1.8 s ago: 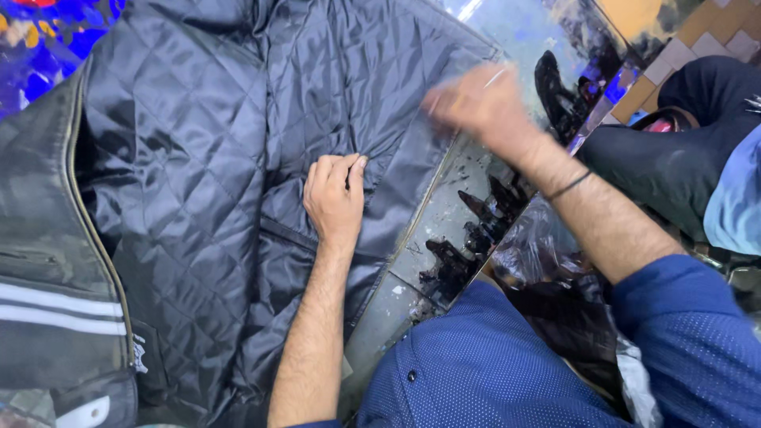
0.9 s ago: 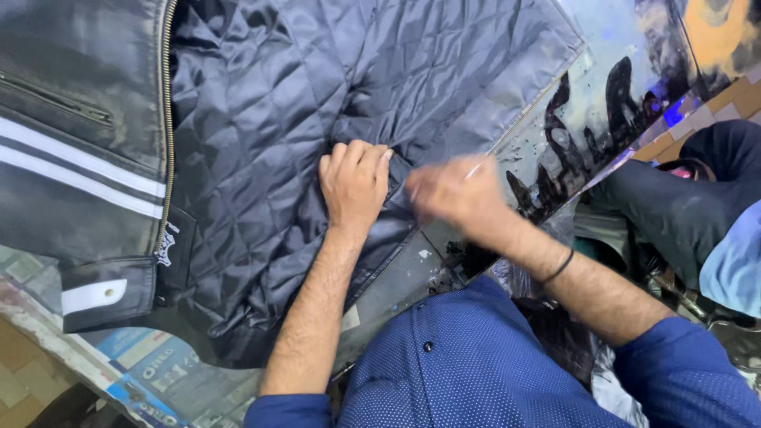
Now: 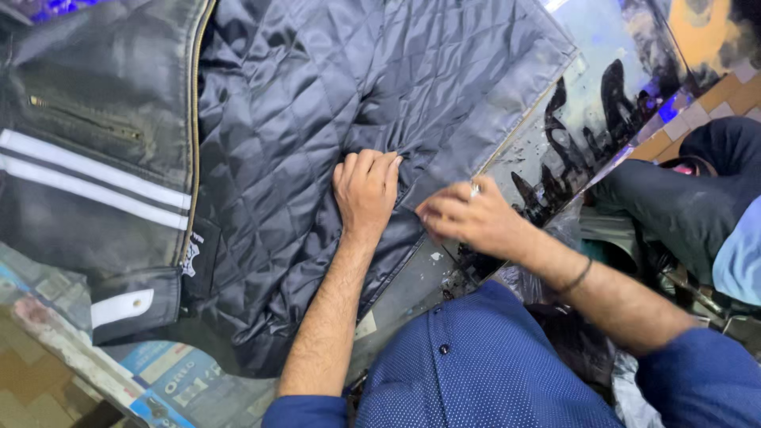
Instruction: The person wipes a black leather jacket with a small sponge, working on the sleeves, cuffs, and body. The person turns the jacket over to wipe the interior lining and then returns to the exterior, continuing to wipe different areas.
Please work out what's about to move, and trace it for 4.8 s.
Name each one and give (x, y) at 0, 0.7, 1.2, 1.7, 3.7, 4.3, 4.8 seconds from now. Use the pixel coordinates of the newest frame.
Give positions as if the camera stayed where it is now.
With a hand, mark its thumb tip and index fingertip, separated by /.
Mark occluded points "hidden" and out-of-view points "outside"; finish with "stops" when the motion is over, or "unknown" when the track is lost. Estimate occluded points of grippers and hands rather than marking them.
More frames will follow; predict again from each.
black leather jacket with white stripes: (274, 133) (274, 133) (274, 133) (274, 133) outside (280, 150) (329, 148)
small orange-brown sponge: (429, 219) (482, 130) (515, 154) (565, 135) outside outside (605, 16)
left hand: (400, 161)/(395, 156) (391, 160)/(386, 157) (411, 162)/(406, 151) (449, 257)/(428, 233) unknown
right hand: (461, 199)/(444, 192) (504, 125)/(485, 115) (535, 141)/(518, 131) (574, 134)/(564, 119) outside outside (627, 5)/outside

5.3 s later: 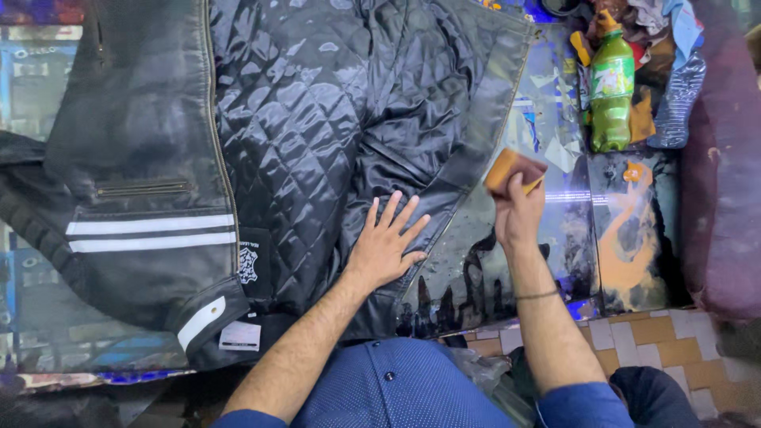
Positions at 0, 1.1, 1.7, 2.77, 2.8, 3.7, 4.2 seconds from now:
small orange-brown sponge: (514, 175) (439, 248) (420, 274) (410, 230) (408, 229) (380, 273) (437, 183)
left hand: (424, 256)/(426, 218) (409, 319)/(395, 260) (392, 347)/(379, 282) (384, 194)/(374, 191) (380, 190)/(371, 189) (350, 222)/(338, 207) (350, 219)/(345, 219)
right hand: (509, 175)/(513, 158) (439, 265)/(421, 252) (425, 293)/(404, 281) (430, 236)/(421, 212) (430, 231)/(422, 208) (406, 267)/(389, 244) (426, 200)/(419, 175)

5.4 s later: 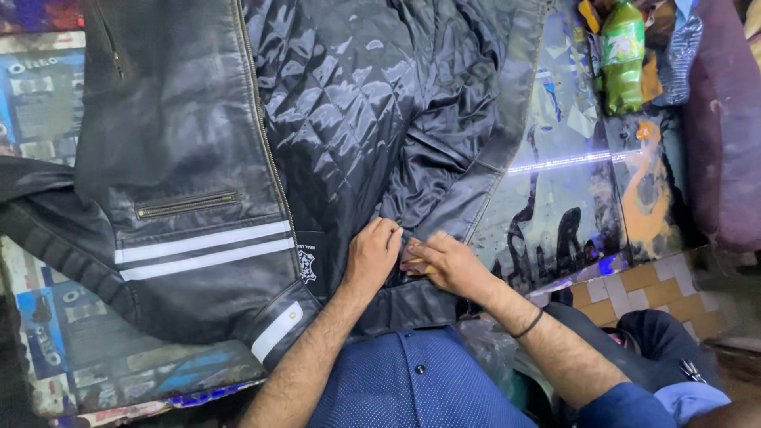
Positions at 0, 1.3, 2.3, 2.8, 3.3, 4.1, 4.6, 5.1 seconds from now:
small orange-brown sponge: (415, 258) (457, 242) (490, 236) (469, 259) (444, 254) (396, 284) (387, 290) (444, 291)
left hand: (399, 230)/(394, 232) (401, 230)/(395, 232) (395, 274)/(380, 269) (382, 265)/(370, 270) (380, 261)/(367, 264) (362, 267)/(359, 255) (359, 271)/(355, 256) (390, 269)/(384, 236)
right hand: (439, 246)/(427, 229) (462, 249)/(450, 234) (486, 236)/(487, 221) (471, 257)/(470, 240) (443, 274)/(428, 256) (396, 293)/(385, 277) (397, 299)/(387, 282) (443, 299)/(445, 278)

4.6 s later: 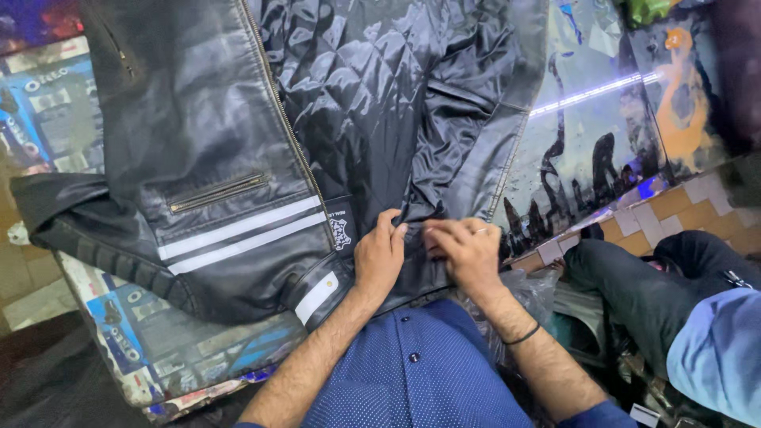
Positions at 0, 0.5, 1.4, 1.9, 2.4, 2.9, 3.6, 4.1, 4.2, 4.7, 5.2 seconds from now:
black leather jacket with white stripes: (303, 125) (303, 125) (303, 125) (297, 130) (322, 121) (326, 118) (288, 116) outside outside (217, 135) (225, 142)
small orange-brown sponge: (436, 240) (493, 232) (501, 237) (499, 250) (477, 239) (485, 240) (409, 33) outside outside (452, 68) outside
left hand: (403, 227)/(396, 214) (436, 219)/(424, 187) (419, 218)/(417, 196) (353, 283)/(336, 244) (323, 292)/(329, 275) (298, 252)/(279, 235) (188, 192)/(196, 191) (132, 204)/(123, 199) (173, 238)/(163, 231) (282, 309)/(272, 287) (310, 296)/(311, 272)
right hand: (447, 248)/(435, 232) (493, 240)/(494, 218) (501, 251)/(495, 228) (503, 246)/(503, 232) (478, 237)/(475, 222) (483, 237)/(480, 223) (408, 19)/(404, 12) outside outside (466, 57)/(463, 42) outside

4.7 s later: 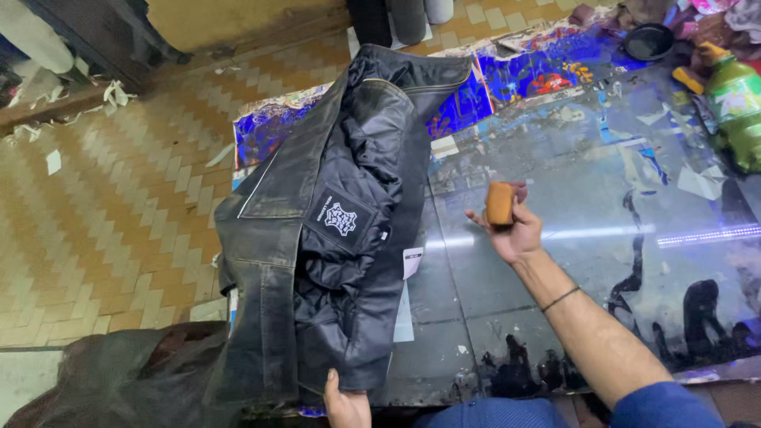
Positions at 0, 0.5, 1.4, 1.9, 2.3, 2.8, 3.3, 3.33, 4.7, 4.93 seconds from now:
black leather jacket with white stripes: (333, 226) (341, 228) (426, 144) (424, 230) (431, 245) (490, 184) stops
small orange-brown sponge: (504, 203) (431, 126) (624, 163) (633, 207) (633, 216) (680, 276) (636, 215) (644, 210) outside outside
left hand: (328, 372)/(330, 352) (351, 369)/(361, 349) (385, 200)/(362, 196) (413, 358)/(404, 352) (435, 409)/(423, 420) (548, 342)/(543, 313) (484, 257)/(473, 237) (482, 257)/(472, 236) (502, 286)/(510, 265) (501, 285)/(510, 266)
right hand: (516, 196)/(516, 184) (430, 119)/(419, 108) (623, 153)/(623, 142) (636, 199)/(641, 188) (648, 210)/(646, 196) (684, 268)/(682, 257) (634, 219)/(639, 205) (636, 215)/(641, 201) outside outside

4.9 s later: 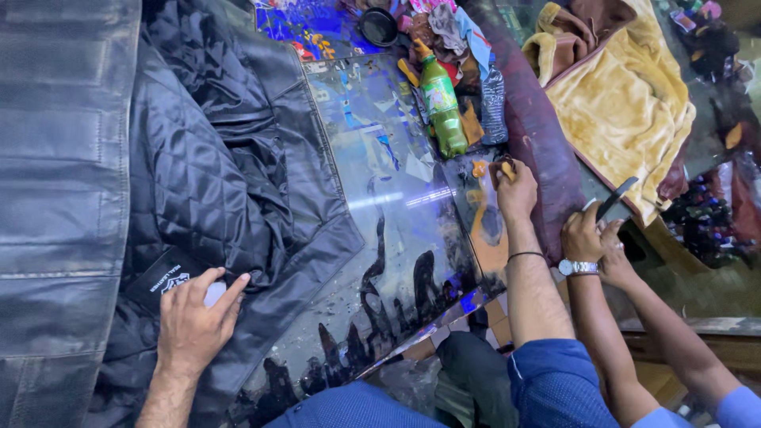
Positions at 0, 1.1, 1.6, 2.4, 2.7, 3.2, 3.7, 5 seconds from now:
small orange-brown sponge: (505, 170) (507, 207) (505, 222) (487, 229) (508, 218) (518, 219) (495, 225) (345, 292)
left hand: (240, 300)/(247, 276) (238, 301)/(245, 276) (237, 303)/(244, 279) (227, 303)/(234, 281) (228, 304)/(234, 282) (260, 318)/(262, 301) (322, 285)/(334, 259) outside
right hand: (500, 170)/(509, 157) (512, 197)/(508, 190) (510, 219)/(515, 205) (500, 232)/(490, 218) (505, 225)/(512, 208) (508, 220)/(517, 207) (489, 226)/(496, 213) (339, 311)/(327, 301)

